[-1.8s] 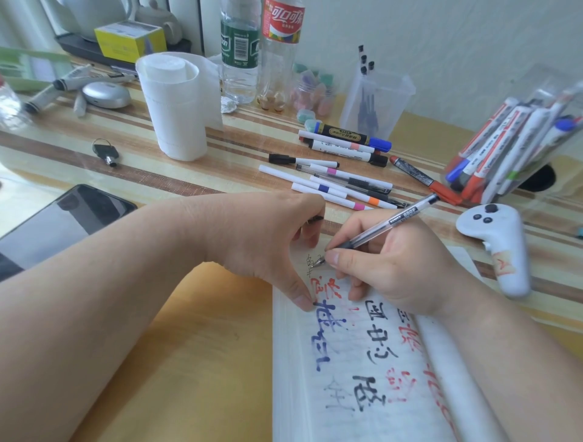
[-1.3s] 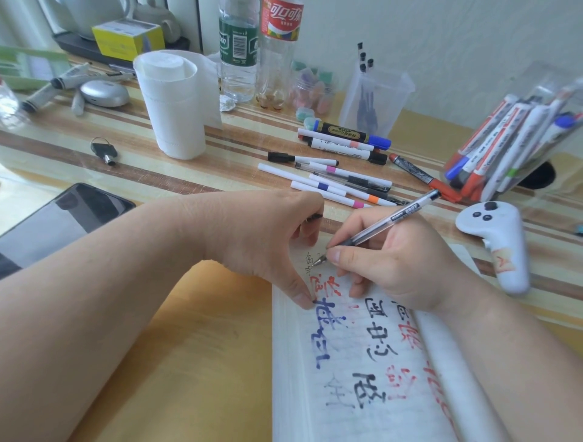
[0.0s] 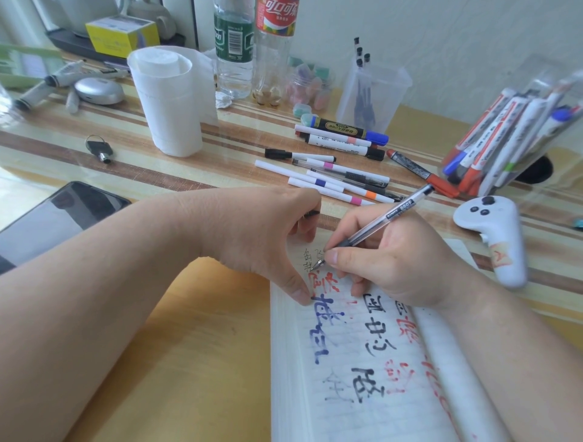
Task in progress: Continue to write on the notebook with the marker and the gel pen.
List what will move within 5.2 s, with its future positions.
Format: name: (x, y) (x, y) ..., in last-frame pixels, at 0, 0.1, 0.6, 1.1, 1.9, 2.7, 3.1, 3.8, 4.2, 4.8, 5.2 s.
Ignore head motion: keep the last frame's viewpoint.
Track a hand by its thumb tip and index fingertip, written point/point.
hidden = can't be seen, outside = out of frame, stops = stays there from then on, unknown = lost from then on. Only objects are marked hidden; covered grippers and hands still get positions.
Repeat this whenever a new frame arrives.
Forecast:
clear gel pen with black grip: (375, 225) (376, 224) (376, 226) (407, 212) (397, 224) (393, 204) (486, 7) (365, 86) stops
clear gel pen with black grip: (364, 187) (364, 187) (364, 187) (364, 187) (364, 187) (364, 187) (364, 187) (364, 187) (370, 180) (503, 139) (430, 194)
open lined notebook: (385, 344) (386, 344) (386, 345) (390, 331) (398, 338) (398, 309) (402, 300) (397, 308) (407, 311) (400, 323) (404, 330)
left hand: (317, 305)/(309, 234) (318, 306)/(308, 233) (318, 304)/(312, 233) (324, 307)/(329, 217) (365, 297)/(354, 213) (368, 293)/(357, 194) (361, 299)/(331, 223) (337, 295)/(299, 232) (327, 280)/(349, 215) (317, 254)/(345, 224) (335, 261)/(347, 227)
right hand: (331, 252)/(332, 253) (329, 250)/(333, 252) (326, 251)/(332, 253) (362, 213)/(363, 210) (348, 213)/(357, 223) (396, 196)/(403, 194) outside (388, 184)/(371, 183) (403, 195)/(391, 195) (423, 208)/(423, 195) (367, 215)/(354, 225)

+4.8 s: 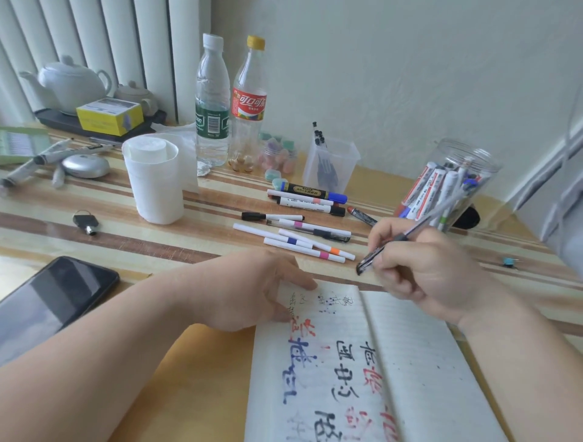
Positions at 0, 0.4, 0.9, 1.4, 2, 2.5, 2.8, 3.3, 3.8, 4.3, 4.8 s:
clear gel pen with black grip: (412, 230) (379, 265) (391, 272) (388, 259) (391, 275) (378, 285) (377, 280) (364, 286) stops
left hand: (294, 311)/(317, 280) (310, 317)/(318, 283) (311, 276)/(329, 275) (333, 264)/(331, 268) (303, 266)/(297, 278) (313, 340)/(318, 302) (309, 359)/(323, 301) stops
right hand: (376, 267)/(375, 256) (333, 274)/(324, 283) (321, 274)/(328, 271) (334, 255)/(340, 262) (344, 287)/(353, 296) (334, 293)/(331, 305) (338, 299)/(335, 296) (320, 300)/(322, 302) (320, 300)/(324, 305) (322, 302)/(325, 307) (322, 307)/(324, 310)

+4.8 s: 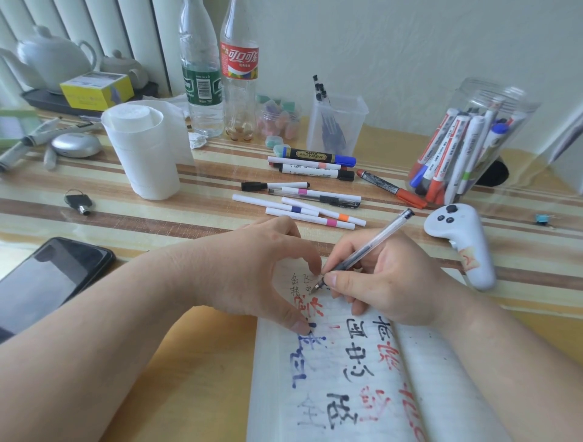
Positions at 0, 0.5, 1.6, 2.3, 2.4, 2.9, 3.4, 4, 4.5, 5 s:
clear gel pen with black grip: (363, 251) (361, 254) (396, 231) (381, 233) (380, 230) (377, 229) (367, 206) (344, 227) (341, 226) (372, 169)
open lined notebook: (383, 349) (384, 350) (385, 348) (389, 346) (389, 346) (389, 346) (389, 346) (390, 350) (390, 361) (387, 359)
left hand: (313, 334)/(325, 273) (313, 334)/(326, 273) (331, 339)/(353, 183) (324, 245)/(322, 219) (324, 247)/(325, 217) (330, 252)/(329, 215) (313, 225)/(329, 218) (341, 323)/(343, 206) (331, 328)/(342, 212) (330, 338)/(340, 216)
right hand: (327, 275)/(328, 278) (326, 277)/(329, 280) (352, 246)/(354, 241) (368, 230)/(344, 219) (369, 230)/(363, 226) (358, 205)/(367, 248) (395, 203)/(385, 201) (361, 209)/(356, 211) (360, 207)/(354, 211) (375, 139)/(387, 147)

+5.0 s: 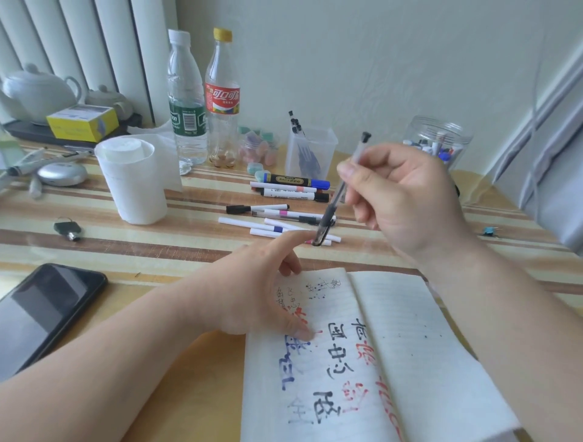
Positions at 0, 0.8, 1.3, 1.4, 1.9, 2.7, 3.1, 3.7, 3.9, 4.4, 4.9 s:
clear gel pen with black grip: (342, 190) (304, 146) (304, 146) (304, 146) (304, 146) hidden hidden hidden hidden hidden hidden
clear gel pen with black grip: (293, 218) (293, 218) (293, 218) (293, 218) (296, 217) (346, 260) (347, 252) (354, 249) (365, 240) (359, 256) (358, 257)
left hand: (313, 338)/(317, 231) (314, 332)/(318, 231) (316, 335)/(319, 257) (317, 335)/(320, 261) (315, 334)/(318, 261) (320, 310)/(313, 263) (315, 266)/(309, 265) (318, 258)/(316, 268) (323, 314)/(314, 256) (318, 358)/(324, 279) (318, 360)/(324, 282)
right hand: (342, 166)/(351, 173) (327, 107)/(329, 103) (305, 213)/(296, 213) (315, 201)/(303, 202) (320, 216)/(317, 215) (323, 271)/(320, 267) (318, 262)/(321, 259) (319, 259)/(324, 257) (335, 246)/(337, 252) (325, 284)/(325, 275) (327, 281)/(326, 280)

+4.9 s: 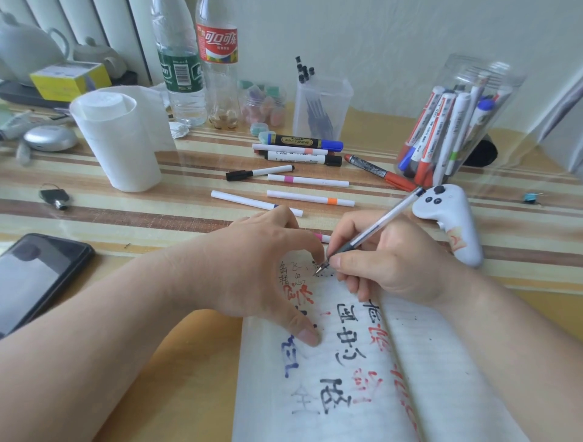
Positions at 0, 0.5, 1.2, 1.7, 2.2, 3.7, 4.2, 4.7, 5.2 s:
clear gel pen with black grip: (371, 231) (374, 227) (374, 236) (369, 239) (365, 232) (363, 237) (366, 235) (365, 235) (360, 239)
open lined notebook: (373, 339) (371, 339) (371, 350) stops
thin white marker with pink band: (319, 237) (310, 227) (302, 219) (294, 221) stops
left hand: (320, 348)/(331, 259) (333, 347)/(341, 252) (322, 359)/(337, 260) (312, 352)/(331, 264) (309, 348)/(330, 262) (308, 348)/(327, 260) (309, 348)/(328, 260) (311, 349)/(329, 265) (310, 351)/(330, 268)
right hand: (334, 259)/(332, 257) (334, 252)/(336, 253) (327, 264)/(329, 260) (326, 266)/(329, 261) (321, 262)/(328, 264) (318, 265)/(327, 265) (323, 265)/(325, 265) (321, 267)/(325, 266) (319, 267)/(324, 268)

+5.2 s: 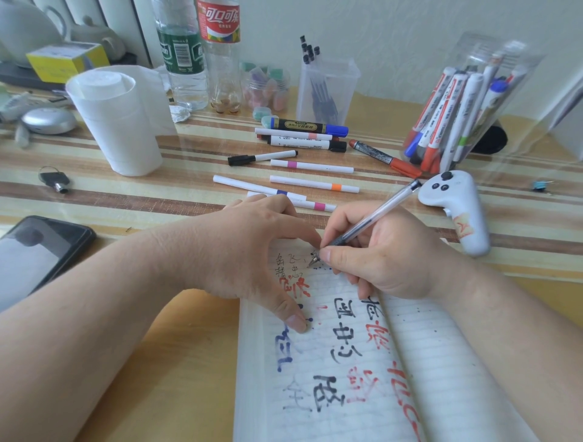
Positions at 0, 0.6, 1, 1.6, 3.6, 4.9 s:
clear gel pen with black grip: (364, 224) (365, 224) (369, 218) (367, 218) (372, 214) (309, 76)
open lined notebook: (374, 335) (374, 336) (374, 336) (375, 335) (372, 333) (375, 305)
left hand: (312, 335)/(333, 253) (313, 333)/(332, 249) (313, 333)/(332, 246) (313, 333)/(332, 246) (337, 314)/(346, 166) (333, 294)/(305, 206)
right hand: (322, 252)/(328, 252) (323, 252)/(329, 252) (330, 246)/(335, 248) (322, 245)/(327, 249) (343, 202)/(349, 198) (343, 177)/(357, 185)

